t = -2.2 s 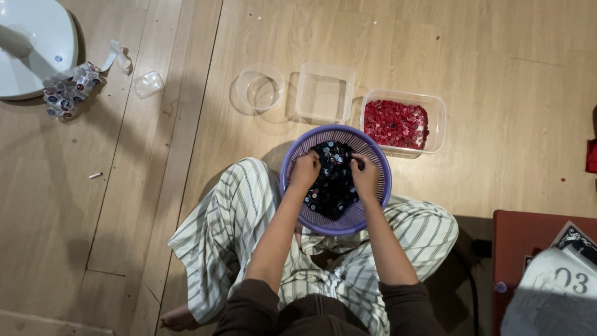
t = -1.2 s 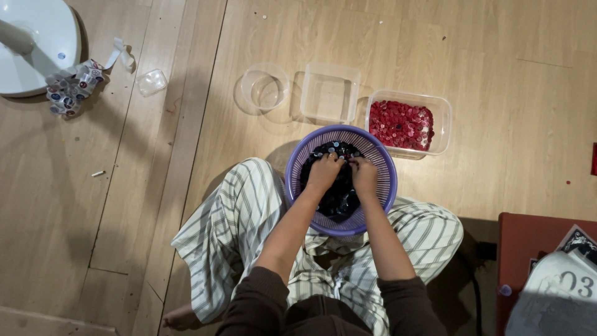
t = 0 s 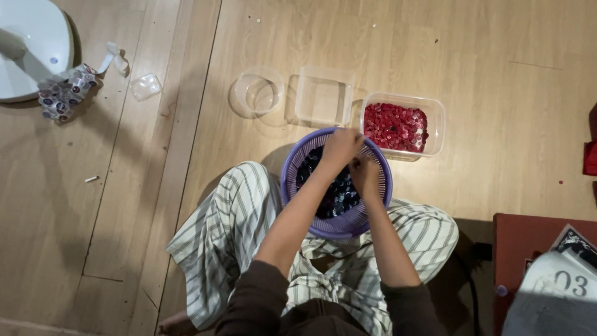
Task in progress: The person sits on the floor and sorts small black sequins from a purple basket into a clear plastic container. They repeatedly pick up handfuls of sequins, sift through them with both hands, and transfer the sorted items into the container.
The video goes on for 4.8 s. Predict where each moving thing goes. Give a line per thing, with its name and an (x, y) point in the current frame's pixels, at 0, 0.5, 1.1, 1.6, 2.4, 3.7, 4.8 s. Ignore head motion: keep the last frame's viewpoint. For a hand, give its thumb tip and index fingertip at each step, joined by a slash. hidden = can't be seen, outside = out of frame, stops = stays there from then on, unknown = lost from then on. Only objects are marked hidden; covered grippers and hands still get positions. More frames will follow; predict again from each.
small red sequin: hidden hidden hidden (336, 160) (376, 116) hidden hidden
left hand: (364, 139)/(359, 142) (333, 161)/(336, 159) (331, 158)/(333, 157) (336, 162)/(336, 156) (380, 131)/(379, 116) (316, 205)/(317, 194) (325, 155)/(327, 158)
right hand: (350, 159)/(352, 160) (347, 164)/(346, 157) (344, 161)/(342, 154) (341, 160)/(342, 154) (344, 167)/(343, 161) (314, 212)/(316, 205) (349, 165)/(345, 159)

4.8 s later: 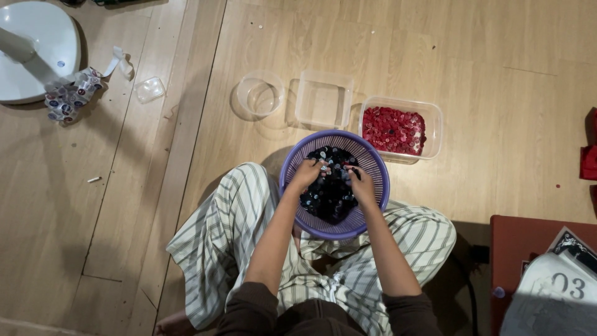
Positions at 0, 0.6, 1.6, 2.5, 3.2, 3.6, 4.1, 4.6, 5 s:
small red sequin: hidden hidden (334, 167) (340, 164) (352, 163) (353, 159) stops
left hand: (326, 161)/(327, 164) (325, 176)/(323, 171) (334, 167)/(335, 162) (335, 170)/(334, 162) (334, 172)/(336, 168) (334, 172)/(334, 165) (335, 169)/(342, 166) (340, 165)/(341, 162) (332, 159)/(333, 154)
right hand: (350, 171)/(345, 166) (347, 174)/(346, 167) (347, 166)/(342, 157) (347, 167)/(348, 149) (353, 164)/(351, 155) (356, 161)/(354, 155) stops

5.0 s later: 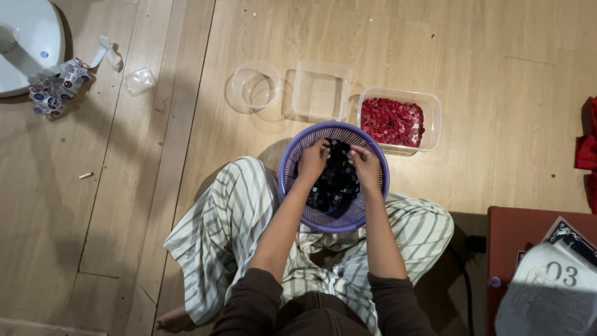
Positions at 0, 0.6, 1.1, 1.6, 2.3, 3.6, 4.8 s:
left hand: (328, 150)/(329, 145) (331, 164)/(337, 158) (332, 162)/(339, 156) (333, 162)/(338, 159) (340, 151)/(338, 145) (326, 171)/(322, 164) (336, 160)/(336, 155)
right hand: (352, 151)/(353, 145) (344, 161)/(343, 155) (345, 162)/(342, 154) (344, 166)/(341, 158) (345, 152)/(344, 148) (340, 165)/(337, 161) (342, 163)/(346, 161)

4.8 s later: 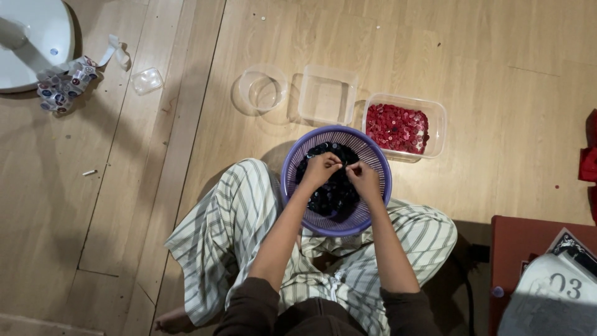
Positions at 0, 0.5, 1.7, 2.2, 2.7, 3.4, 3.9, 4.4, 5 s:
small red sequin: (340, 166) (340, 164) (384, 133) hidden hidden hidden hidden hidden hidden
left hand: (341, 166)/(340, 161) (341, 164)/(344, 157) (389, 138)/(387, 133) (327, 168)/(323, 158) (325, 167)/(326, 165) (324, 169)/(326, 166) (320, 169)/(324, 167) (320, 171)/(324, 171) (323, 172)/(329, 172)
right hand: (346, 170)/(350, 168) (351, 164)/(351, 159) (402, 128)/(408, 125) (346, 177)/(349, 167) (347, 177)/(347, 166) (352, 167)/(353, 157) (357, 167)/(356, 157) (354, 174)/(352, 171) (352, 175)/(350, 171)

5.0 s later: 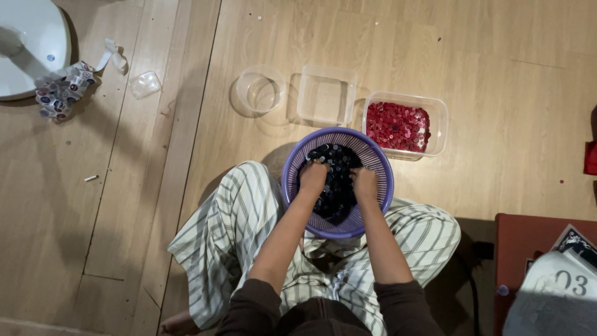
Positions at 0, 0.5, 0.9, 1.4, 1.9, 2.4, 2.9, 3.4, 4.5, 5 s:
left hand: (321, 172)/(328, 171) (320, 169)/(325, 167) (319, 168)/(321, 166) (317, 165)/(319, 169) (331, 169)/(333, 165) (326, 171)/(329, 167) (301, 178)/(305, 183) (304, 175)/(308, 179) (367, 138)/(373, 131) (313, 196)/(321, 176)
right hand: (351, 174)/(349, 170) (350, 174)/(347, 172) (345, 174)/(343, 169) (396, 132)/(396, 126) (345, 162)/(347, 153) (336, 177)/(336, 168) (347, 177)/(345, 168) (344, 176)/(343, 168) (366, 174)/(366, 165) (332, 190)/(325, 172)

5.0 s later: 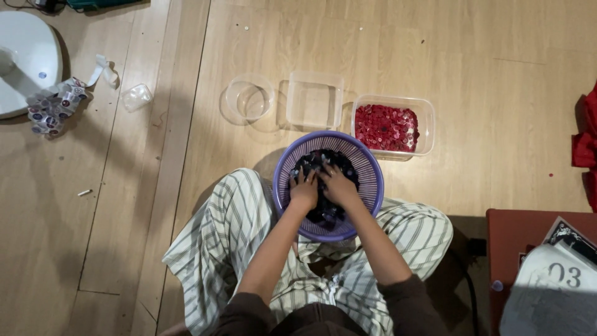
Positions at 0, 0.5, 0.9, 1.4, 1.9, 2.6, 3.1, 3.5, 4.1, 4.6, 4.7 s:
handful of black sequins: (319, 189) (323, 201) (327, 180) hidden hidden hidden hidden hidden hidden hidden hidden
left hand: (308, 198)/(315, 177) (313, 221)/(310, 186) (334, 194)/(319, 177) (306, 165)/(306, 161) (304, 175)/(307, 172) (308, 173)/(305, 167) (370, 133)/(368, 120) (327, 185)/(326, 189) (330, 193)/(328, 185) (324, 196)/(325, 195) (324, 194)/(325, 192)
right hand: (326, 191)/(319, 173) (323, 216)/(334, 196) (323, 193)/(329, 183) (345, 172)/(345, 167) (330, 175)/(331, 172) (322, 161)/(322, 159) (335, 180)/(336, 176) (386, 130)/(393, 120) (338, 163)/(338, 151) (337, 159)/(335, 156) (336, 155)/(337, 153)

